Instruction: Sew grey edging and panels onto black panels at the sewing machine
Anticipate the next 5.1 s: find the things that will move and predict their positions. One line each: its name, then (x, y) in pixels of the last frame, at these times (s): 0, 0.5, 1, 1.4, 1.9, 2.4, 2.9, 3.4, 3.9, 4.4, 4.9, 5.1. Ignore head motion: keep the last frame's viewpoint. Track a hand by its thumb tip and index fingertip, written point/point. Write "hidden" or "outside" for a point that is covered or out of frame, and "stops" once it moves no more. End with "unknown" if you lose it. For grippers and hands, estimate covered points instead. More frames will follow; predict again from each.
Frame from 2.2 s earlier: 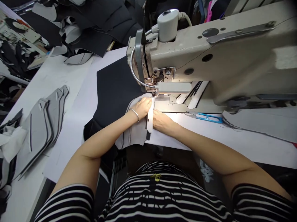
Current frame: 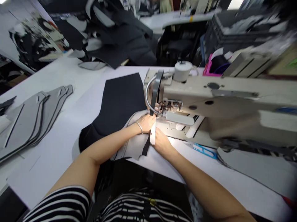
black seat cover panel with grey backing: (120, 117) (119, 120) (119, 118) (119, 118) (118, 118) (117, 122) (116, 122) (117, 118) (121, 113) (121, 110) stops
grey edging strip: (153, 131) (152, 129) (152, 128) (151, 129) (150, 128) (153, 127) (151, 130) (151, 129) (152, 124) (152, 120) stops
left hand: (155, 124)/(152, 124) (151, 124)/(152, 124) (148, 128)/(150, 130) (146, 136)/(147, 138) (145, 140)/(146, 142) unknown
right hand: (150, 136)/(147, 136) (151, 140)/(151, 142) (144, 144)/(143, 147) (147, 147)/(146, 150) (145, 149)/(144, 150) (143, 150)/(143, 149) (145, 151)/(144, 151) (145, 152)/(143, 152) (147, 143)/(146, 146) (148, 136)/(147, 138) (151, 136)/(149, 140) (151, 132)/(149, 135)

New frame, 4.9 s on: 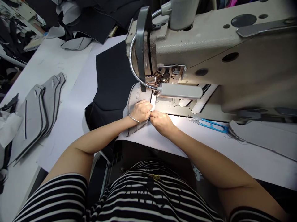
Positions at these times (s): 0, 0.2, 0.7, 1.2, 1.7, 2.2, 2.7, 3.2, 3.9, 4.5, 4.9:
black seat cover panel with grey backing: (116, 93) (115, 91) (116, 89) (116, 90) (116, 90) (113, 89) stops
left hand: (150, 109)/(151, 111) (150, 105)/(152, 107) (152, 103)/(152, 106) (153, 112)/(156, 108) (151, 112)/(154, 112) (149, 106)/(152, 109) (148, 108)/(151, 109) (150, 110)/(152, 110) (152, 108)/(152, 109) (153, 106)/(151, 107) (146, 114)/(150, 110)
right hand: (153, 116)/(152, 120) (153, 112)/(151, 115) (153, 111)/(152, 114) (156, 108)/(157, 112) (157, 109)/(158, 112) (143, 120)/(143, 113) (142, 121)/(142, 113) (142, 122)/(143, 116) (143, 121)/(142, 117) (143, 121)/(144, 119) (144, 122)/(145, 124)

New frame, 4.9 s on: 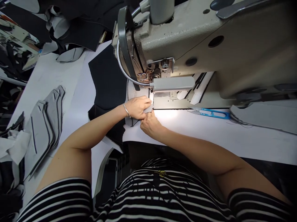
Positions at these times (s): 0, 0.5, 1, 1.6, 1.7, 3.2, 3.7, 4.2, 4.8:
black seat cover panel with grey backing: (110, 91) (111, 90) (110, 89) (111, 86) (111, 85) (116, 87) (83, 136) (98, 157) (114, 129)
grey edging strip: (151, 99) (151, 97) (151, 96) (150, 92) (149, 91) (144, 78) hidden hidden hidden
curved grey edging strip: (265, 118) (265, 118) (265, 118) (265, 118) (265, 118) (265, 118) (265, 118) (265, 118) outside
left hand: (146, 112)/(150, 108) (145, 114)/(151, 108) (148, 108)/(150, 109) (149, 100)/(150, 102) (148, 101)/(151, 104) (98, 100)/(94, 95) (86, 170)/(93, 157) (112, 190)/(122, 183) (121, 100)/(118, 93)
right hand: (145, 121)/(146, 123) (146, 120)/(147, 122) (144, 122)/(143, 116) (144, 116)/(141, 110) (144, 117)/(140, 111) (143, 110)/(141, 101) (143, 110)/(135, 109) (129, 98)/(126, 88) (255, 128)/(256, 116)

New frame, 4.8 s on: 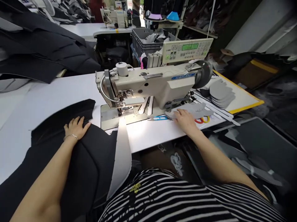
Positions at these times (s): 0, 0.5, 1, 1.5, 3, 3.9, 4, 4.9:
black seat cover panel with grey backing: (79, 160) (74, 169) (39, 190) (68, 173) (121, 169) (121, 162) (122, 162) (131, 151)
curved grey edging strip: (187, 111) (178, 106) (99, 145) (61, 126) (95, 133) (104, 122) (104, 122) (113, 116)
left hand: (89, 123)/(83, 118) (95, 122)/(97, 118) (92, 145)/(98, 141) (66, 127)/(68, 121) (96, 136)/(96, 130) (107, 121)/(112, 121) (107, 121)/(112, 121) unknown
right hand: (174, 118)/(173, 113) (185, 109)/(181, 108) (108, 140)/(110, 141) (95, 127)/(86, 134) (114, 132)/(114, 134) (115, 130)/(116, 133) (116, 130)/(116, 133) (124, 114)/(121, 118)

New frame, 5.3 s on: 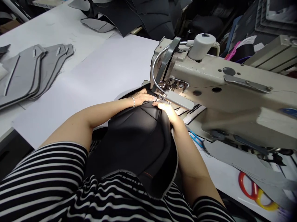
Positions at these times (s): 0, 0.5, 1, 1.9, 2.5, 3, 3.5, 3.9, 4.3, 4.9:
black seat cover panel with grey backing: (138, 141) (137, 140) (135, 136) (122, 135) (112, 122) (115, 118) (118, 101) (119, 95) (122, 92) (125, 90)
curved grey edging strip: (150, 98) (150, 98) (139, 104) (140, 102) (138, 100) (146, 99) (146, 102) (147, 105) (148, 103) (150, 100)
left hand: (152, 101)/(153, 101) (149, 100)/(152, 103) (155, 101)/(153, 104) (112, 117)/(109, 116) (142, 101)/(145, 95) (146, 100)/(150, 104) (149, 103)/(151, 105) (145, 108)/(150, 108) (151, 106)/(152, 107) (148, 108)/(151, 110)
right hand: (158, 105)/(153, 105) (159, 106)/(154, 106) (158, 106)/(155, 108) (160, 106)/(156, 102) (152, 116)/(145, 113) (148, 114)/(143, 112) (148, 113)/(142, 109) (144, 120)/(139, 122) (148, 114)/(144, 117) (150, 125)/(149, 128)

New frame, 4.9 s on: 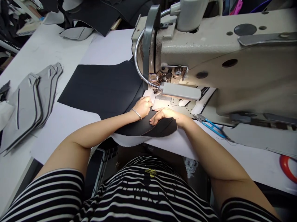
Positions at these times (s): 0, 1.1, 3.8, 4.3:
black seat cover panel with grey backing: (118, 94) (121, 81) (120, 67) (114, 78)
left hand: (149, 106)/(153, 108) (150, 93)/(152, 96) (148, 88)/(150, 88) (137, 103)/(139, 99)
right hand: (155, 125)/(155, 128) (159, 110)/(157, 111) (136, 105)/(135, 95) (149, 111)/(146, 111)

